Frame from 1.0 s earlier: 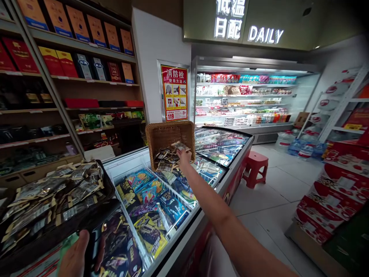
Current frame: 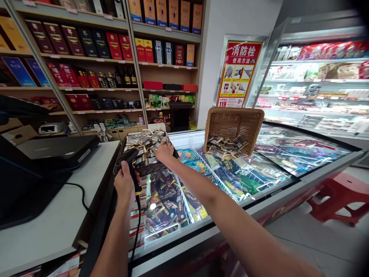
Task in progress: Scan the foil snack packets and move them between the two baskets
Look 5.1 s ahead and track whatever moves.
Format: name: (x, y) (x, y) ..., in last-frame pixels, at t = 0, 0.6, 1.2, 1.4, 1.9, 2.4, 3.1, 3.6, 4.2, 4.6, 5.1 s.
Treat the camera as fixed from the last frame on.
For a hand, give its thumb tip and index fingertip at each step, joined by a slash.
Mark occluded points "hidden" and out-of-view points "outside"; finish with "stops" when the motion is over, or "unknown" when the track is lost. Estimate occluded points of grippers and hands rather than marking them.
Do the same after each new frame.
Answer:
black handheld barcode scanner: (156, 167) (153, 165) (166, 171) (165, 171) (166, 171) (176, 173) (169, 171) (165, 171) (122, 166) (133, 165) (157, 167)
foil snack packet: (163, 142) (182, 146) (192, 156) (195, 159) (202, 157) (202, 157) (211, 155) hidden hidden hidden hidden
foil snack packet: hidden hidden hidden hidden hidden hidden hidden hidden (158, 144) (161, 146) (189, 155)
right hand: (155, 151)/(158, 144) (180, 149)/(187, 143) unknown

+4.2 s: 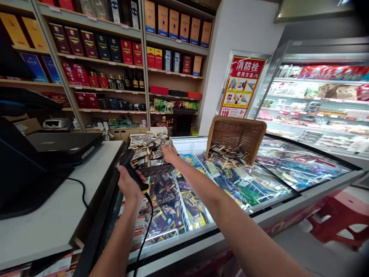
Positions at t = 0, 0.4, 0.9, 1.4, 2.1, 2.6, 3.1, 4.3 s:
black handheld barcode scanner: (128, 165) (139, 164) (161, 169) (177, 174) (179, 176) (175, 176) hidden (147, 166)
foil snack packet: (161, 146) (165, 148) (192, 159) (207, 155) (207, 157) (207, 156) (222, 151) hidden
left hand: (118, 163)/(134, 171) (132, 162)/(143, 170) (160, 165)/(164, 173) (176, 174)/(175, 187) (177, 177)/(173, 191) (176, 175)/(172, 185) unknown
right hand: (166, 157)/(161, 150) (174, 152)/(167, 149) (198, 159)/(196, 155) (209, 150)/(212, 149) (209, 150)/(209, 152) (210, 148)/(210, 152) (231, 148)/(232, 151) (188, 148)/(189, 151)

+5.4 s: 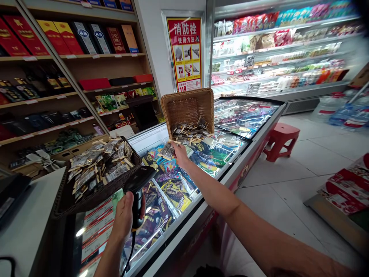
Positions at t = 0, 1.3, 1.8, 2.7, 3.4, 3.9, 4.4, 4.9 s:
black handheld barcode scanner: (137, 188) (123, 190) (112, 191) (31, 231) (117, 191) (137, 187) stops
foil snack packet: hidden hidden hidden (114, 168) (162, 152) (161, 154) (164, 151) (163, 152)
left hand: (127, 192)/(142, 199) (115, 186)/(129, 195) (98, 189)/(118, 191) (5, 249)/(62, 223) (106, 193)/(123, 193) (132, 189)/(141, 200) (132, 189)/(140, 201) (130, 192)/(139, 205)
right hand: (170, 141)/(174, 147) (168, 141)/(174, 144) (171, 141)/(175, 143) (111, 181)/(117, 173) (162, 142)/(167, 147) (162, 145)/(167, 148) stops

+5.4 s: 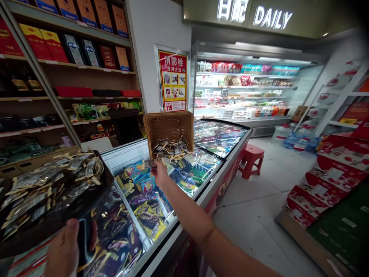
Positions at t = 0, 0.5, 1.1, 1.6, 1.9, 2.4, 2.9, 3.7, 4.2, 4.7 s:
black handheld barcode scanner: (86, 218) (34, 243) outside outside (63, 222) (88, 220) (101, 216) (89, 219) (20, 253) outside
foil snack packet: (150, 165) (177, 137) hidden hidden hidden hidden hidden hidden hidden hidden
foil snack packet: hidden hidden (54, 200) (75, 187) (140, 172) (142, 171) (142, 171) (142, 171) (171, 150) hidden
right hand: (153, 162)/(155, 162) (168, 142)/(172, 142) (57, 204)/(65, 200) (81, 181)/(88, 185) (143, 164)/(147, 169) (149, 162)/(153, 167) (149, 162)/(153, 167) (151, 161)/(153, 165) (174, 148)/(175, 150) (116, 173)/(116, 172)

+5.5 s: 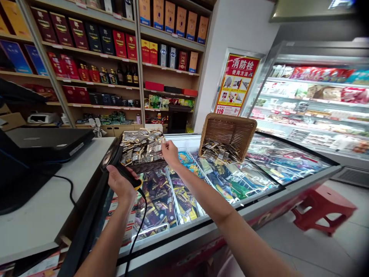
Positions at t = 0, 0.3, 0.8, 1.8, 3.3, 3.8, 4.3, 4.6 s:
black handheld barcode scanner: (116, 164) (147, 165) (166, 170) (172, 175) (161, 170) (137, 165) (105, 160) (86, 167)
foil snack packet: (156, 146) (186, 155) (194, 158) (195, 159) (203, 152) (232, 139) hidden hidden
left hand: (108, 164)/(125, 169) (144, 162)/(149, 170) (167, 169)/(165, 180) (172, 174)/(167, 188) (162, 168)/(162, 175) unknown
right hand: (161, 145)/(164, 148) (193, 149)/(195, 155) (203, 152)/(204, 157) (203, 152)/(203, 156) (210, 150)/(211, 154) (228, 139)/(231, 142) (172, 149)/(173, 148) (132, 159)/(136, 155)

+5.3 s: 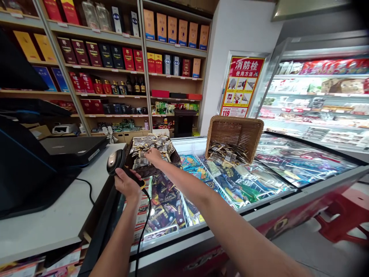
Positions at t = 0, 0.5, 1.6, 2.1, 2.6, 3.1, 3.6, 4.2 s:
black handheld barcode scanner: (120, 165) (163, 167) (180, 176) (167, 170) (141, 160) (117, 165) (137, 164) (164, 166)
foil snack packet: (142, 154) (190, 161) (199, 163) (209, 154) hidden hidden hidden hidden
foil snack packet: hidden hidden hidden hidden hidden (149, 159) (165, 149) (197, 159)
left hand: (115, 168)/(127, 170) (164, 168)/(163, 177) (181, 177)/(174, 190) (167, 167)/(168, 173) (138, 158)/(144, 167) (111, 166)/(125, 170) (131, 162)/(142, 171) (162, 164)/(163, 171)
right hand: (143, 156)/(145, 154) (192, 158)/(197, 160) (201, 154)/(203, 160) (214, 153)/(216, 153) (205, 146)/(208, 146) (142, 162)/(149, 160) (171, 147)/(173, 150) (204, 156)/(206, 158)

